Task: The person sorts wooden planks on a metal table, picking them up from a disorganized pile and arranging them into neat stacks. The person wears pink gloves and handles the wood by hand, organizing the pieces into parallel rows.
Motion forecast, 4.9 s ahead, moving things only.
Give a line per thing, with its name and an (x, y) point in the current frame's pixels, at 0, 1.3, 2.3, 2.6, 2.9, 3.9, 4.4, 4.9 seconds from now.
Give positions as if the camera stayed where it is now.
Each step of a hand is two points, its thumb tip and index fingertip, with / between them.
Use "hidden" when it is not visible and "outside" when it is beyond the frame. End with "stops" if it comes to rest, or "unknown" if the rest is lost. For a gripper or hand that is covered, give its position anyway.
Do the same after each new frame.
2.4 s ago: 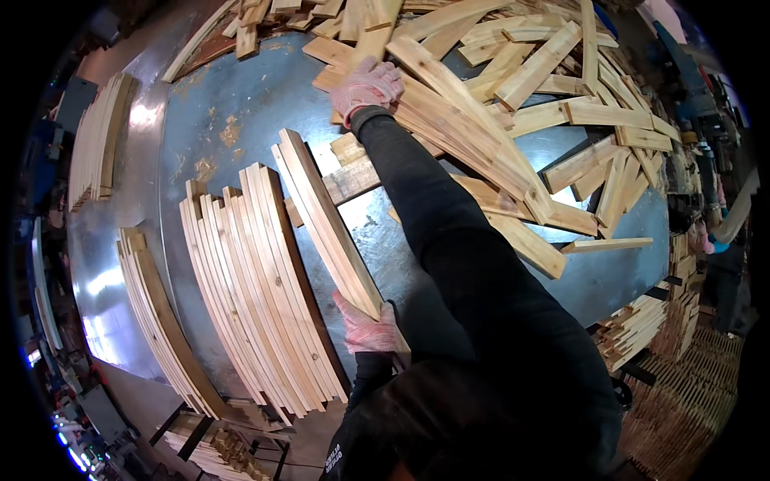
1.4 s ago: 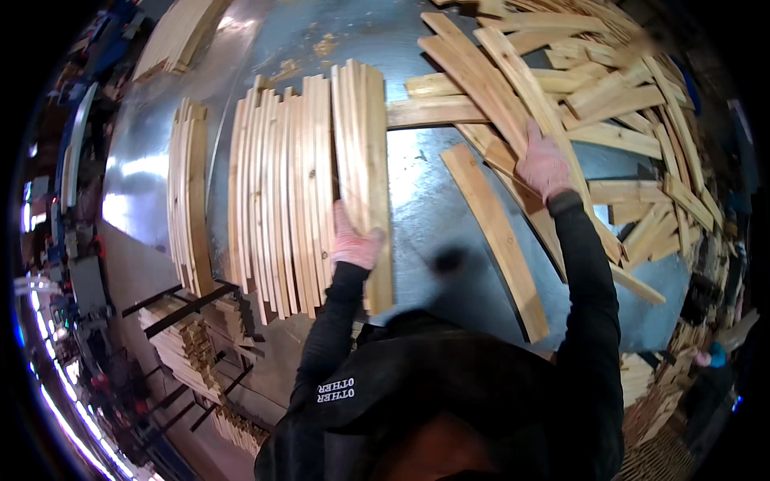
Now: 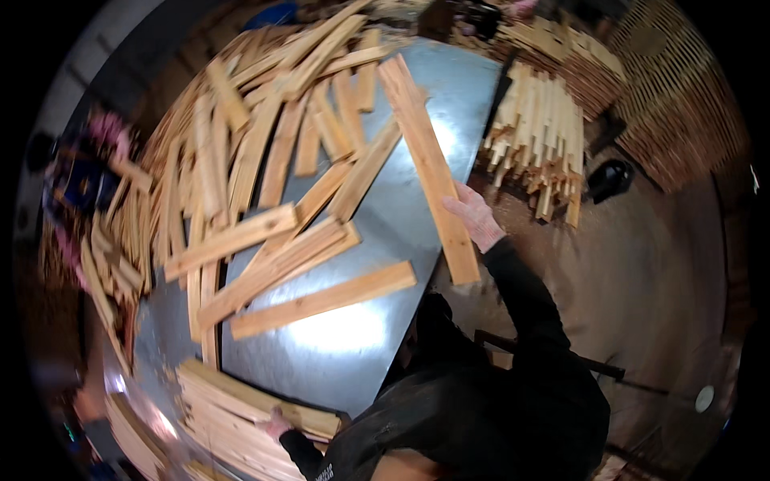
bundle of wooden planks: (255, 399) (312, 300) (265, 388) (266, 387) (262, 391) (244, 386) (251, 401) (262, 378)
wooden plank: (325, 301) (325, 301) (325, 301) (313, 297) (275, 349) (244, 322) (261, 384) hidden
left hand: (276, 407)/(257, 418) (311, 286)/(304, 290) (316, 387)/(288, 415) (315, 385)/(288, 415) (321, 393)/(293, 424) (302, 389)/(276, 415) (288, 416)/(279, 413) (299, 400)/(308, 399)
right hand: (446, 197)/(442, 178) (573, 128)/(578, 130) (307, 369)/(289, 351) (343, 311)/(316, 282) (276, 367)/(276, 351) (246, 341)/(238, 336) (234, 311)/(218, 297) (262, 379)/(245, 356)

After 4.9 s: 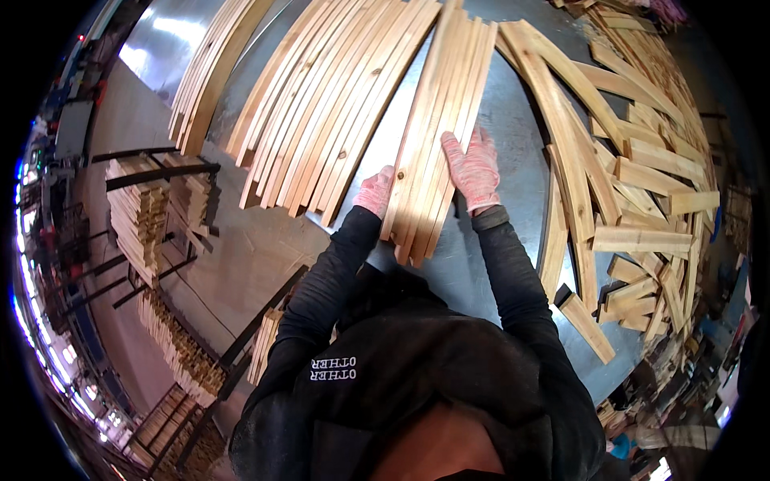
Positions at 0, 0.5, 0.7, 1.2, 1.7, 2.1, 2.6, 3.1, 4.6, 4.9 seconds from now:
bundle of wooden planks: (440, 132) (406, 117) (414, 113) (399, 122) stops
wooden plank: (559, 126) (559, 126) (557, 140) (476, 150) (483, 159) (483, 152) (516, 175) (476, 147) (479, 144) (472, 139)
wooden plank: (557, 95) (557, 95) (557, 95) (578, 143) (490, 173) (491, 166) hidden hidden hidden hidden
wooden plank: (576, 214) (576, 214) (576, 214) (576, 214) (574, 227) (577, 206) (558, 172) hidden hidden hidden
wooden plank: (555, 228) (555, 228) (555, 228) (555, 228) (555, 228) (555, 228) (555, 228) (539, 211) (510, 151) (499, 143)
wooden plank: hidden hidden hidden (583, 92) (583, 92) (583, 92) (583, 92) (583, 92) (591, 112) (585, 91)
left hand: (400, 174)/(391, 175) (406, 204)/(403, 160) (396, 196)/(397, 150) (468, 200)/(465, 188) (487, 214)/(477, 199) (480, 215)/(467, 197) (496, 238)/(475, 187) (450, 209)/(428, 176) (475, 230)/(435, 177) (467, 232)/(427, 178)
right hand: (445, 137)/(475, 120) (439, 138)/(471, 111) (545, 156)/(575, 144) (578, 176)/(602, 162) (545, 206)/(577, 186) (570, 242)/(592, 234) (551, 173)/(547, 171) (531, 186)/(541, 184) (602, 139)/(614, 122) (578, 105)/(603, 86)

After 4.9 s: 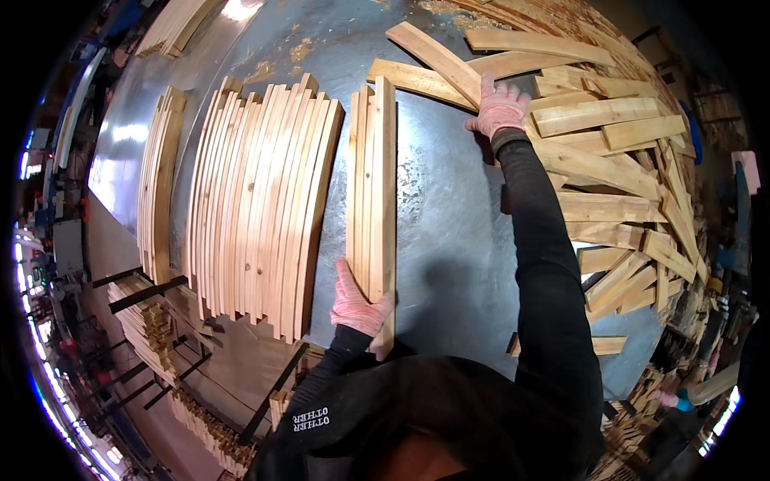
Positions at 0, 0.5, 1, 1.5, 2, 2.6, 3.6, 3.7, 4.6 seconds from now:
wooden plank: (371, 204) (384, 211) (370, 230) (375, 225) (386, 221) (367, 223) (339, 222) (336, 219) (358, 214)
wooden plank: (481, 91) (629, 136) (403, 220) (398, 213) (410, 217) (399, 219) hidden hidden hidden
wooden plank: hidden hidden hidden hidden hidden hidden (239, 216) (192, 225) (215, 204)
left hand: (390, 296)/(335, 261) (399, 293)/(350, 253) (374, 290)/(325, 250) (379, 293)/(344, 249) (366, 275)/(364, 271) (357, 273)/(330, 242) (240, 285)/(221, 255) (197, 260)/(182, 238) (214, 211)/(210, 209)
right hand: (475, 112)/(493, 77) (608, 150)/(609, 115) (383, 218)/(414, 221) (416, 228)/(403, 228) (385, 252)/(411, 215) (374, 250)/(420, 212) (344, 244)/(390, 209) (341, 243)/(381, 210) (341, 248)/(366, 239)

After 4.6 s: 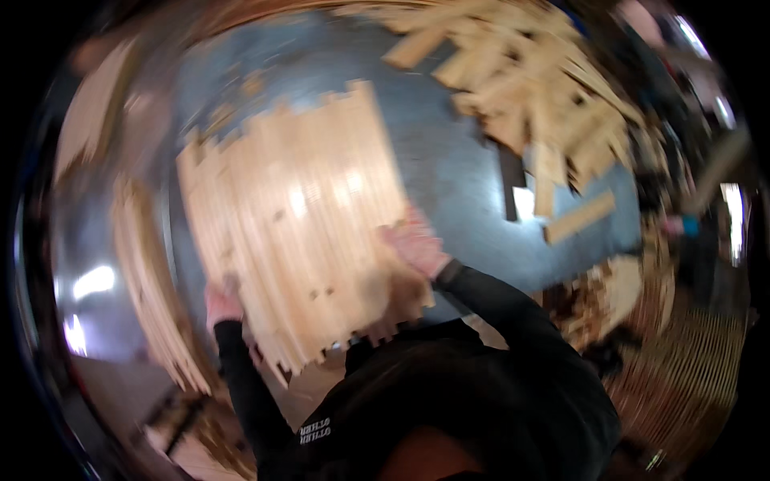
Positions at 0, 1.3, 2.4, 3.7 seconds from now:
bundle of wooden planks: hidden (455, 161) (467, 188) (434, 185)
wooden plank: hidden (483, 79) (472, 188) hidden
left hand: (227, 277)/(217, 280) (484, 215)/(467, 199) (461, 213)/(454, 215) (465, 225)/(413, 217)
right hand: (382, 233)/(395, 218) (471, 119)/(482, 96) (482, 192)/(483, 184) (529, 137)/(513, 127)

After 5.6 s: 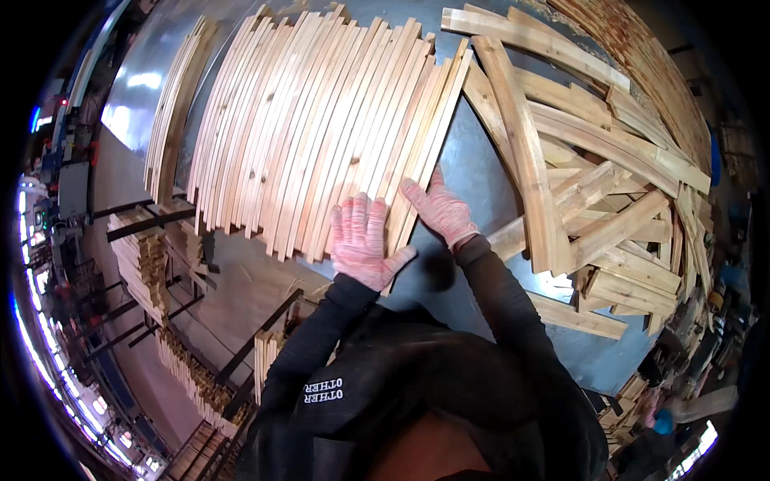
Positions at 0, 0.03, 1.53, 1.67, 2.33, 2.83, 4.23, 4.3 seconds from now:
bundle of wooden planks: (403, 162) (404, 160) (368, 166) (368, 166) (368, 166) (368, 166) hidden hidden
wooden plank: (431, 156) (432, 155) (453, 178) (424, 169) (390, 179) (382, 172) hidden hidden
wooden plank: hidden hidden (337, 176) (270, 190) (233, 187) (271, 188) (252, 151) (252, 151)
wooden plank: hidden hidden hidden hidden hidden hidden (538, 92) (517, 117)
left hand: (404, 248)/(377, 204) (410, 247)/(381, 199) (356, 211)/(327, 182) (300, 205)/(288, 193) (263, 194)/(258, 174) (253, 192)/(250, 174) (453, 220)/(444, 205) (463, 212)/(457, 193)
right hand: (401, 188)/(435, 164) (402, 183)/(435, 162) (443, 181)/(444, 184) (417, 169)/(419, 176) (387, 163)/(404, 174) (446, 179)/(477, 110) (523, 119)/(549, 98) (507, 166)/(526, 136)

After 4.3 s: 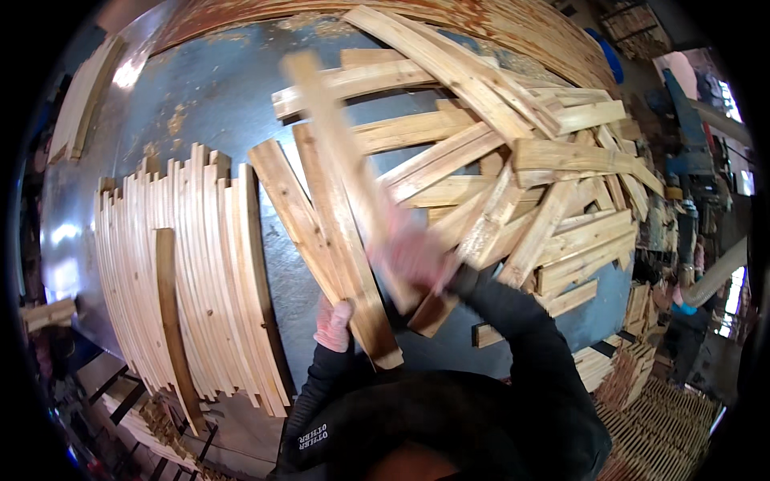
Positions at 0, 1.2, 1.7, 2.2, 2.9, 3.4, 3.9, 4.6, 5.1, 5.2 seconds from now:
bundle of wooden planks: (327, 253) (320, 256) (316, 257) (313, 289) (260, 295) (260, 295) (260, 295) (260, 295) hidden hidden
wooden plank: (351, 180) (311, 255) hidden hidden hidden hidden hidden hidden hidden hidden
wooden plank: hidden (478, 89) (485, 165) (331, 263) (288, 323) stops
wooden planks: hidden hidden hidden hidden (296, 285) (346, 200) (207, 282) (378, 239) (346, 256) (348, 257)
left hand: (352, 300)/(342, 279) (350, 288)/(324, 275) (334, 325)/(283, 299) (297, 322)/(302, 330) (288, 351)/(267, 333) (386, 257)/(315, 238) (227, 345)/(192, 322) (376, 304)/(366, 276) (376, 310)/(349, 291) (370, 315)/(348, 296)
right hand: (363, 243)/(373, 191) (496, 114)/(504, 110) (494, 194)/(483, 175) (338, 308)/(332, 290) (468, 207)/(463, 150) (349, 171)/(345, 139) (449, 133)/(445, 82) (384, 182)/(376, 173) (399, 208)/(385, 153) (428, 180)/(404, 147)

